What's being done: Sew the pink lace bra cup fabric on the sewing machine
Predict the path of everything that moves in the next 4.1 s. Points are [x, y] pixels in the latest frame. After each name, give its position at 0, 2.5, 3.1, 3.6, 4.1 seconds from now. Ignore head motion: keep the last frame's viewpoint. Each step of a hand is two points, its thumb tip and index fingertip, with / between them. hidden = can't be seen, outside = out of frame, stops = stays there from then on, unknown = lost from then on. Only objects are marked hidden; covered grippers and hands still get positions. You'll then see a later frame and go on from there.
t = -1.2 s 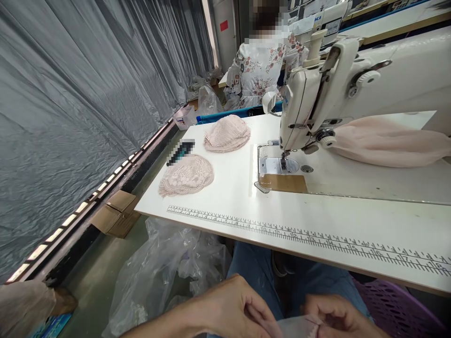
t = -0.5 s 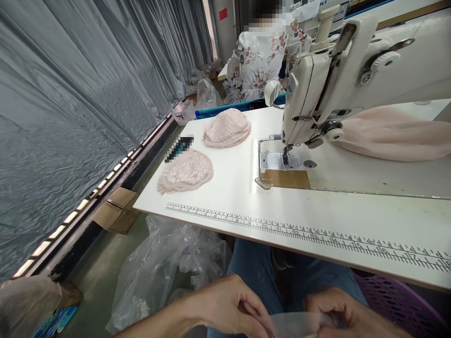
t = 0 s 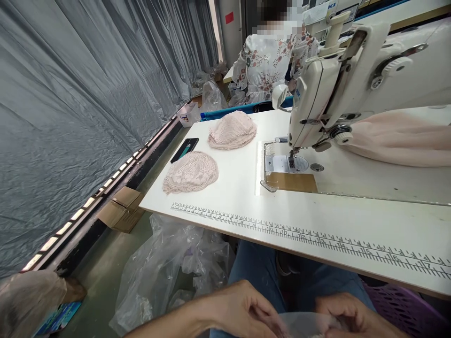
pink lace bra cup with sheer lining: [304, 327] [294, 333] [286, 328] [285, 322] [292, 325]
left hand: outside/[290, 335] outside outside/[266, 337] [262, 332]/[258, 326] outside

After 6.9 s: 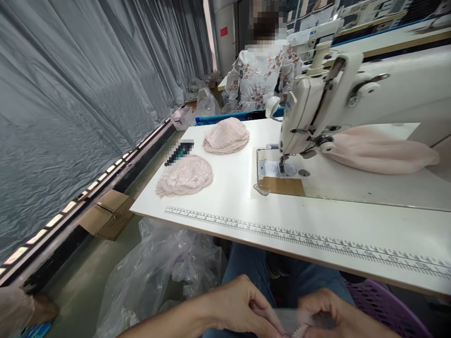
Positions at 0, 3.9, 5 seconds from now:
pink lace bra cup with sheer lining: [295, 325] [225, 124] [221, 136]
left hand: outside/[286, 333] [215, 122]/[208, 120] [202, 185]/[203, 181]
right hand: outside [236, 106]/[240, 104] [214, 174]/[218, 177]

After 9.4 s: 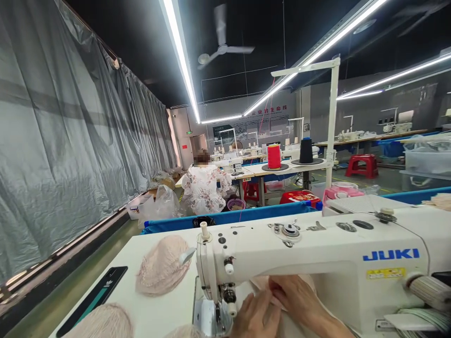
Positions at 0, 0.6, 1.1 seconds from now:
left hand: outside/[279, 301] [271, 319]/[269, 310] [281, 320]/[281, 304]
right hand: [270, 289]/[273, 290] [278, 283]/[281, 287] [278, 281]/[281, 281]

